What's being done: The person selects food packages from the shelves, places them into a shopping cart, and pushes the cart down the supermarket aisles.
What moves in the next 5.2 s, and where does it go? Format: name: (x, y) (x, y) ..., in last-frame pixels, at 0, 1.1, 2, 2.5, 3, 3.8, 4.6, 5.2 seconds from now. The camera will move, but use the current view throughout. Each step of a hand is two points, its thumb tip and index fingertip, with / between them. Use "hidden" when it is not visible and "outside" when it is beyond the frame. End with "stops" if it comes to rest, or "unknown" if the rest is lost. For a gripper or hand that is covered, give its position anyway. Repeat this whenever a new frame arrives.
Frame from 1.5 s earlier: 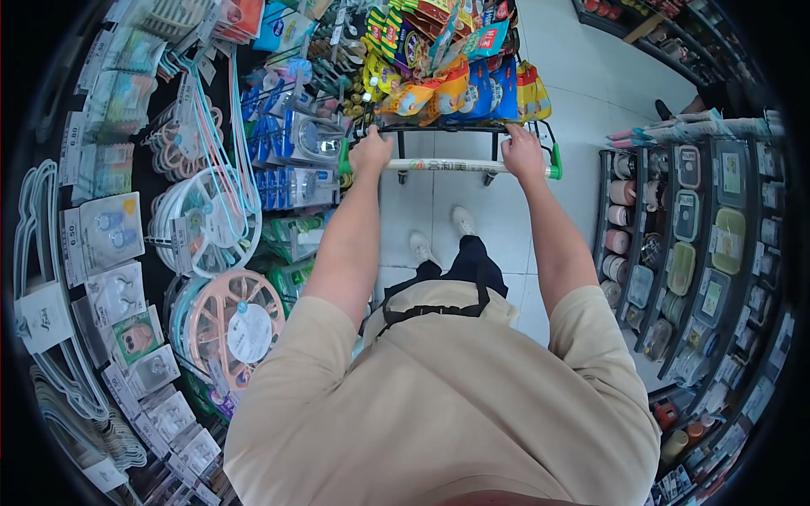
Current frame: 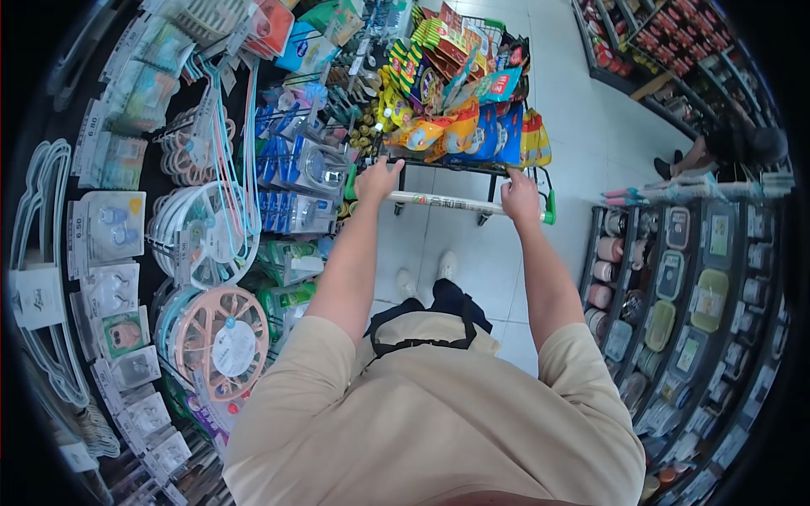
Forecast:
shopping cart filled with snack bags: (453, 108) (470, 63) (475, 31) (484, 21) (491, 15) (495, 11) (508, 25) (508, 27)
left hand: (402, 161)/(384, 160) (422, 113)/(405, 116) (430, 75)/(417, 81) (438, 65)/(425, 69) (447, 57)/(434, 61) (453, 54)/(442, 58) (454, 53)/(441, 56) (444, 56)/(431, 56)
right hand: (510, 183)/(510, 171) (526, 132)/(524, 123) (529, 98)/(528, 90) (536, 88)/(534, 79) (543, 81)/(541, 71) (549, 76)/(546, 69) (544, 79)/(544, 72) (536, 77)/(542, 76)

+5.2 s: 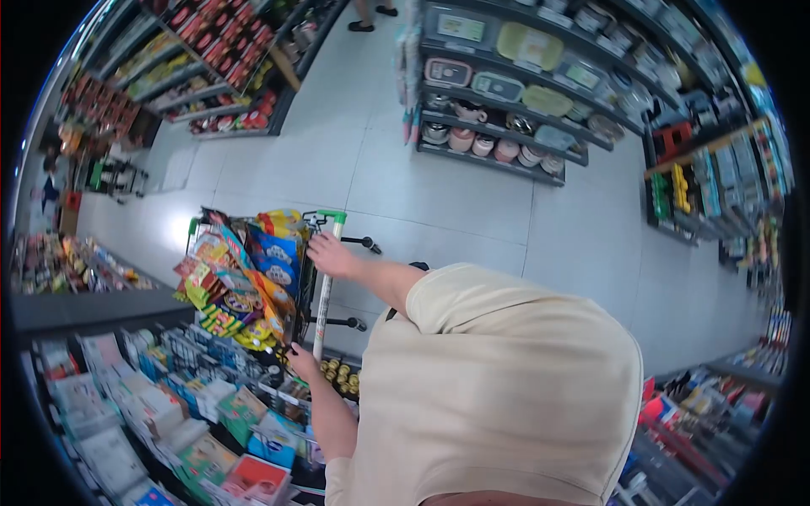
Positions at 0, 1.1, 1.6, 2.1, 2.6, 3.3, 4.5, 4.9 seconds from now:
shopping cart filled with snack bags: (257, 278) (287, 282) (320, 282) (351, 288) (407, 300) (466, 322) (550, 337) (560, 340)
left hand: (293, 342)/(291, 350) (314, 348)/(310, 351) (352, 346)/(349, 351) (390, 342)/(385, 348) (450, 353)/(430, 361) (494, 371)/(480, 379) (574, 382)/(559, 393) (583, 380)/(569, 391)
right hand: (316, 261)/(313, 252) (538, 327)/(544, 318) (584, 359)/(588, 353) (583, 329)/(581, 326) (577, 321)/(573, 321) (600, 307)/(594, 293) (601, 312)/(592, 304) (607, 311)/(597, 303)

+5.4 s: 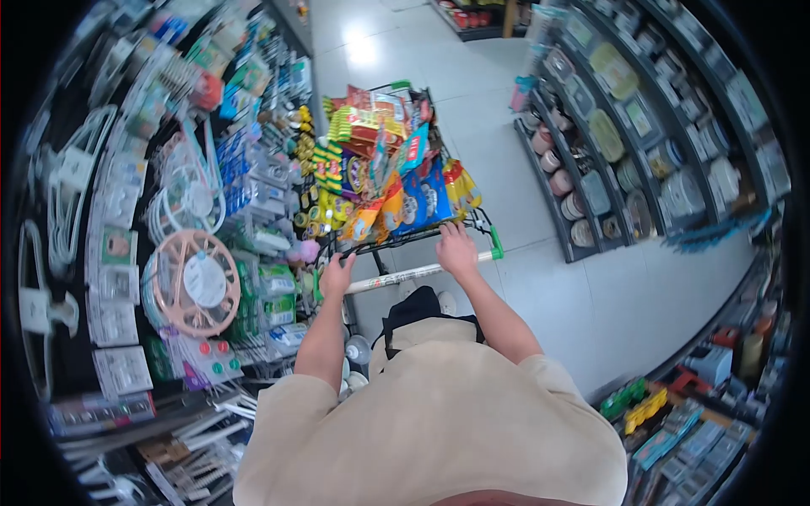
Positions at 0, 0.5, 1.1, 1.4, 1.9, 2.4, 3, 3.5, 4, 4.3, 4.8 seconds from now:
shopping cart filled with snack bags: (390, 177) (407, 182) (409, 182) (406, 179) (399, 175) (393, 172) (391, 168) (388, 161) (376, 162) (364, 162) (342, 159)
left hand: (354, 256)/(340, 255) (358, 254)/(344, 253) (359, 250)/(350, 255) (359, 249)/(349, 254) (361, 243)/(349, 248) (351, 236)/(341, 244) (347, 234)/(338, 239) (347, 232)/(339, 239) (343, 228)/(336, 235) (339, 226)/(331, 234) (325, 217)/(321, 227)
right hand: (442, 243)/(446, 227) (447, 243)/(452, 230) (454, 237)/(457, 227) (455, 234)/(457, 223) (450, 223)/(452, 216) (439, 216)/(441, 210) (436, 210)/(439, 203) (437, 207)/(439, 199) (431, 203)/(432, 192) (426, 199)/(425, 187) (414, 192)/(412, 179)

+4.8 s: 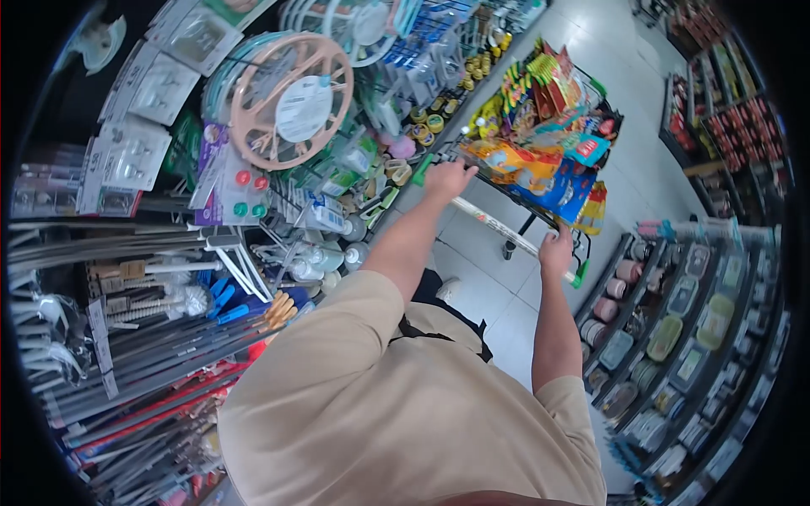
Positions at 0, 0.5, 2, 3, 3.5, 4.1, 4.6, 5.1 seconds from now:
shopping cart filled with snack bags: (538, 145) (533, 140) (542, 135) (545, 138) (542, 143) (534, 149) (526, 156) (515, 162)
left hand: (475, 169)/(459, 169) (479, 156)/(464, 160) (484, 159)/(471, 158) (481, 162)/(469, 162) (477, 167)/(466, 166) (470, 171)/(459, 169) (462, 178)/(451, 176) (457, 188)/(446, 183)
right hand: (553, 236)/(561, 223) (557, 222)/(565, 210) (558, 213)/(565, 199) (558, 221)/(568, 208) (553, 226)/(563, 214) (547, 234)/(558, 221) (540, 242)/(552, 229) (537, 250)/(548, 237)

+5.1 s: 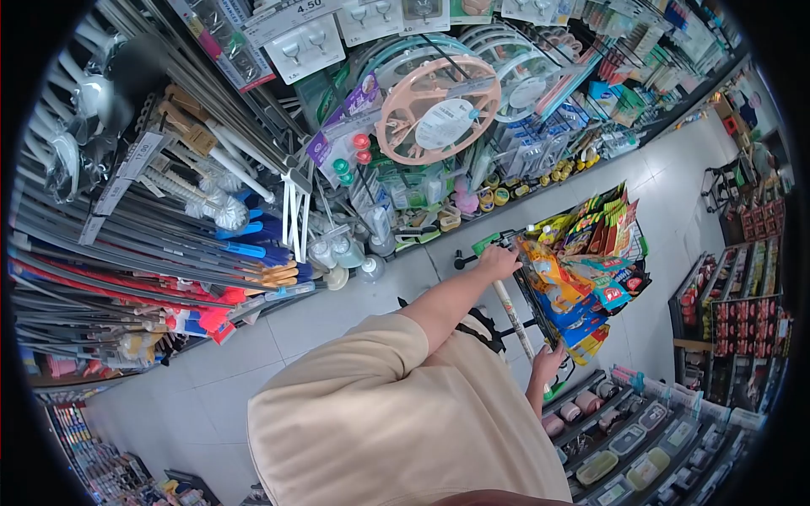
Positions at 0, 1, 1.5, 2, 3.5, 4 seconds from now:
shopping cart filled with snack bags: (572, 271) (580, 261) (590, 256) (596, 247) (596, 251) (592, 253)
left hand: (520, 266)/(512, 257) (521, 261)/(511, 254) (530, 256)/(519, 250) (537, 253)/(526, 244) (534, 254)/(522, 247) (533, 257)/(521, 250)
right hand: (548, 347)/(561, 341) (551, 342)/(564, 336) (564, 336)/(574, 329) (571, 330)/(580, 323) (568, 333)/(578, 326) (566, 335)/(575, 328)

